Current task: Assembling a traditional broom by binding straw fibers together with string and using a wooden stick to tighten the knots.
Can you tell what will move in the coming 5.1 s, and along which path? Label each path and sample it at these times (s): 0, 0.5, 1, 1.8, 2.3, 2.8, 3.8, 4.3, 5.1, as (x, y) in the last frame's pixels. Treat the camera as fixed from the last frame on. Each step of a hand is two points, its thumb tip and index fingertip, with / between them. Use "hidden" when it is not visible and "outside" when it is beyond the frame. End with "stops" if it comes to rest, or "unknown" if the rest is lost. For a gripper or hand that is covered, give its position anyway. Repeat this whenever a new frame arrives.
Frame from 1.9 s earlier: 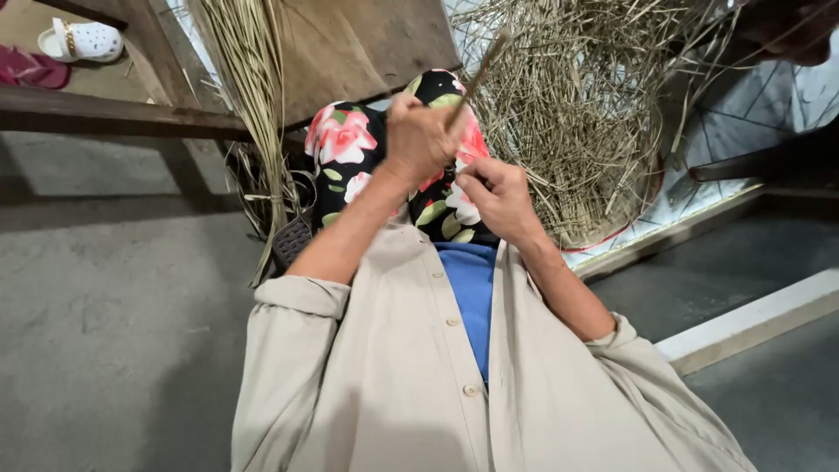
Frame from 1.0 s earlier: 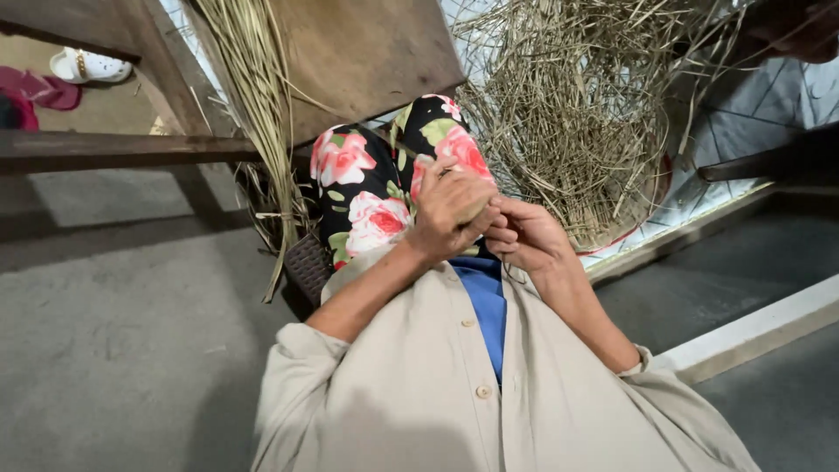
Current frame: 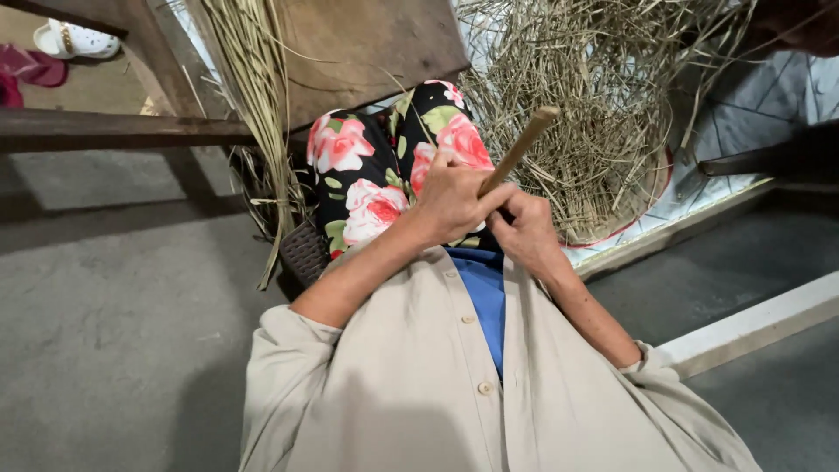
flat wooden stick: (509, 161) (350, 33) (479, 117) (358, 21) (466, 165) (369, 49) (504, 148) (332, 34) (421, 126)
thin straw strand: (426, 128) (426, 154) (381, 127) (415, 143) (410, 126) (417, 131) (404, 146) (411, 153) (447, 177)
left hand: (518, 190)/(485, 204) (361, 49)/(354, 87) (479, 147)/(457, 160) (364, 36)/(349, 69) (445, 145)/(455, 154) (385, 60)/(368, 61) (495, 166)/(468, 177) (332, 48)/(322, 69) (435, 132)/(417, 119)
right hand: (491, 210)/(494, 217) (567, 250)/(559, 254) (462, 182)/(466, 195) (516, 237)/(517, 250) (515, 191)/(513, 200) (490, 218)/(490, 231) (473, 207)/(471, 217) (523, 240)/(528, 256) (482, 190)/(479, 201)

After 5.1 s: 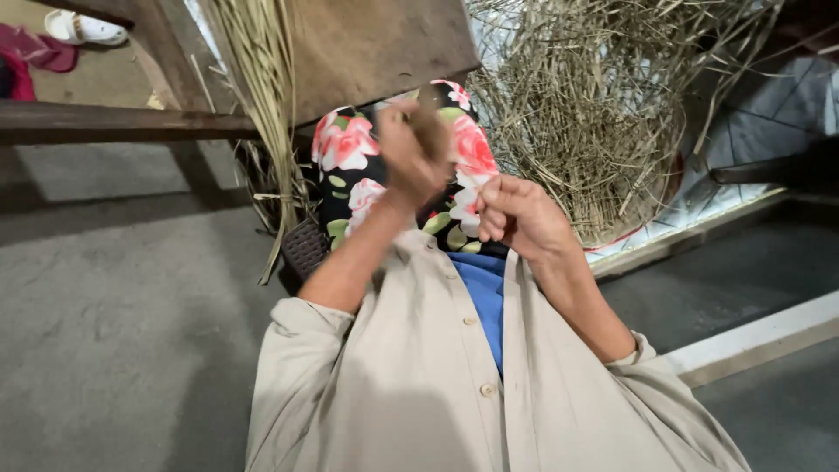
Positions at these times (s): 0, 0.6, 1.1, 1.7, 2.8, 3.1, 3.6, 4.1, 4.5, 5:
flat wooden stick: (427, 125) (386, 71) (336, 44) (512, 101) (495, 97) (497, 94) (342, 11) (516, 201) (430, 109) (400, 122)
thin straw strand: (452, 177) (506, 117) (537, 116) (451, 100) (387, 131) (388, 125) (413, 139) (440, 153) (464, 166) (457, 169)
left hand: (441, 131)/(424, 117) (428, 86)/(449, 99) (357, 110)/(352, 117) (537, 137)/(514, 166) (491, 134)/(465, 152) (487, 128)/(462, 144) (361, 24)/(356, 70) (530, 181)/(542, 147) (485, 164)/(482, 155) (450, 140)/(443, 148)
right hand: (487, 192)/(483, 203) (553, 132)/(548, 134) (715, 116)/(720, 122) (524, 149)/(533, 149) (481, 171)/(478, 170) (486, 183)/(483, 192) (582, 188)/(575, 194) (541, 176)/(535, 182) (491, 193)/(487, 198) (482, 187)/(474, 183)

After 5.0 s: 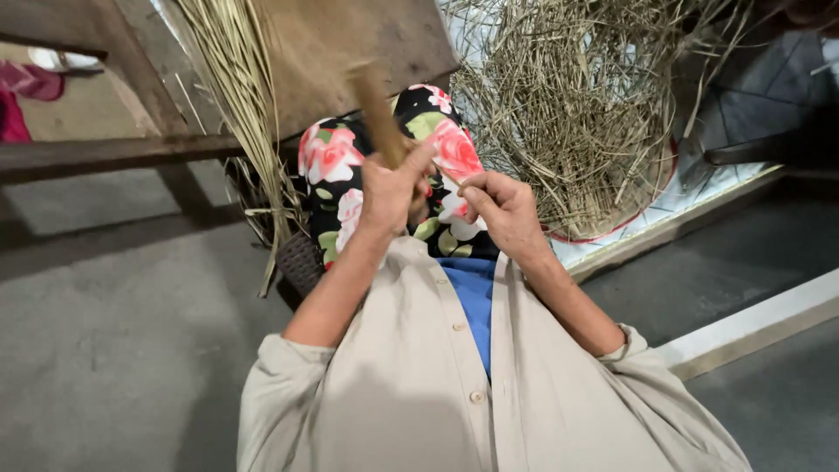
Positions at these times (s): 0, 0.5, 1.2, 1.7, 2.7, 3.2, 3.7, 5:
flat wooden stick: (381, 128) (439, 168) (318, 72) (377, 140) (248, 194) (270, 230) (254, 200) (380, 128)
thin straw strand: (443, 172) (474, 168) (526, 161) (464, 147) hidden hidden hidden hidden
left hand: (433, 143)/(427, 151) (455, 169)/(452, 182) (361, 85)/(340, 87) (412, 188)/(407, 192) (273, 215)/(265, 206) (296, 249)/(291, 249) (300, 202)/(307, 202) (385, 149)/(409, 146)
right hand: (469, 188)/(462, 184) (457, 176)/(448, 177) (517, 135)/(513, 138) (555, 78)/(561, 77) (507, 146)/(501, 141) (503, 160)/(497, 157) (532, 163)/(531, 161) (492, 214)/(494, 208)

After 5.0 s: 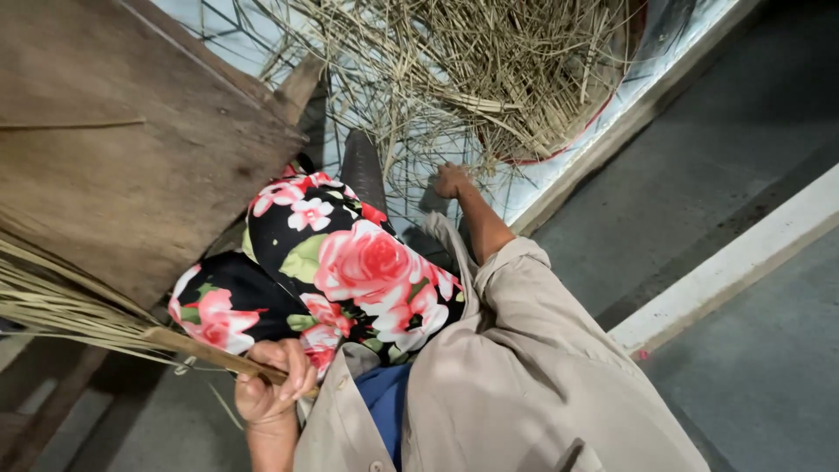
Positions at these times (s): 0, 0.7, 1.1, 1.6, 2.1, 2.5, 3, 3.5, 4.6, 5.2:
flat wooden stick: (229, 361) (237, 412) outside outside (425, 349) (241, 239) (313, 269) (312, 345) (270, 262) (330, 327)
thin straw strand: hidden (200, 403) (209, 419) (180, 397) (148, 373) (362, 375) (396, 340) (386, 368) (386, 398) (186, 395)
left hand: (253, 380)/(282, 353) (319, 376)/(308, 357) outside (118, 444)/(108, 456) (433, 375)/(405, 373) (265, 267)/(265, 263) (298, 284)/(298, 268) (319, 350)/(308, 333) (268, 274)/(272, 278) (349, 358)/(345, 360)
right hand: (438, 185)/(437, 171) (328, 377)/(307, 352) (408, 295)/(402, 291) (429, 289)/(428, 285) (419, 359)/(419, 373) (446, 445)/(457, 442) (467, 396)/(472, 406) (441, 378)/(438, 369) outside (364, 413)/(376, 395)

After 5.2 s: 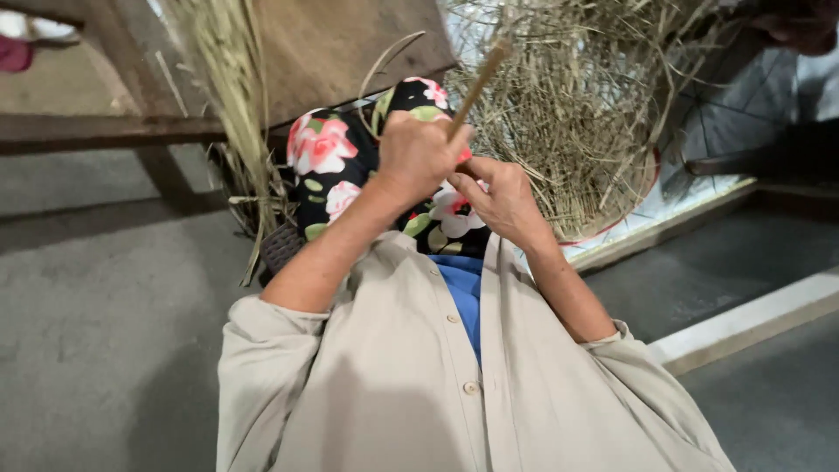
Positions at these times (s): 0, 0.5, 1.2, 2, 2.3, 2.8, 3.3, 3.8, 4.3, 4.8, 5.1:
flat wooden stick: (471, 97) (424, 57) (439, 154) (319, 40) (292, 31) (503, 167) (362, 35) (258, 28) (409, 128) (370, 136) (225, 60)
thin straw strand: (364, 89) (429, 163) (367, 104) (403, 152) (391, 148) (398, 142) (417, 157) (474, 211) (449, 180) (410, 138) (391, 133)
left hand: (463, 133)/(451, 146) (422, 81)/(394, 116) (449, 152)/(435, 127) (333, 39)/(329, 62) (308, 23)/(304, 53) (498, 194)/(469, 205) (365, 49)/(343, 90) (272, 27)/(260, 52) (449, 157)/(444, 163) (443, 151)/(428, 158) (340, 68)/(327, 84)
right hand: (453, 175)/(460, 178) (466, 210)/(475, 223) (476, 198)/(477, 211) (488, 243)/(492, 261) (497, 255)/(503, 272) (472, 217)/(475, 231) (515, 252)/(520, 267) (561, 252)/(560, 274) (472, 181)/(466, 178) (478, 167)/(470, 167) (502, 176)/(496, 177)

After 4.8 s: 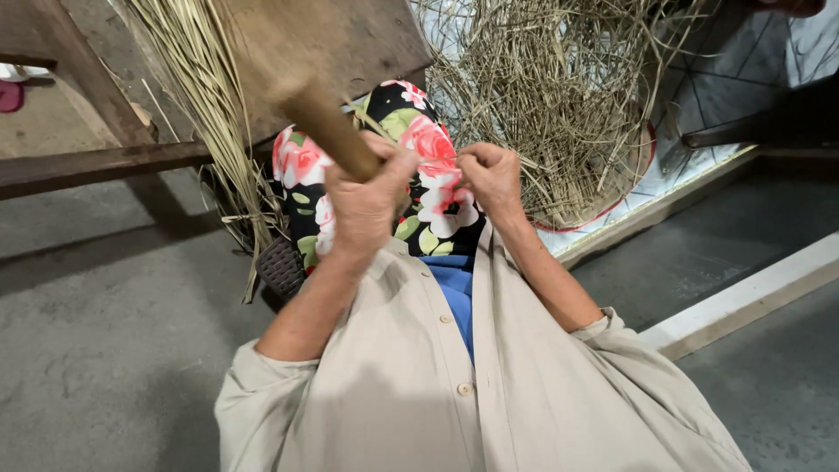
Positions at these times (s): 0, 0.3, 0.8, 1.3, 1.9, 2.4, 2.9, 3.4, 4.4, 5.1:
flat wooden stick: (341, 140) (177, 79) (375, 137) (304, 119) (130, 162) (381, 190) (239, 82) (237, 121) (355, 215) (380, 235)
thin straw strand: (387, 138) (367, 134) (404, 95) (411, 192) (323, 106) (329, 132) (451, 126) (658, 153) (442, 136) (478, 137)
left hand: (416, 148)/(401, 157) (296, 76)/(285, 93) (434, 152)/(421, 158) (398, 154)/(386, 170) (102, 111)/(128, 104) (423, 167)/(426, 167) (266, 87)/(290, 117) (255, 135)/(268, 151) (350, 221)/(344, 224) (346, 233)/(369, 221)
right hand: (461, 160)/(454, 161) (488, 167)/(482, 168) (438, 167)/(431, 168) (491, 139)/(481, 147) (486, 165)/(485, 173) (436, 178)/(441, 196) (617, 147)/(635, 163) (740, 130)/(736, 117) (572, 24)/(561, 27) (596, 46)/(596, 47)

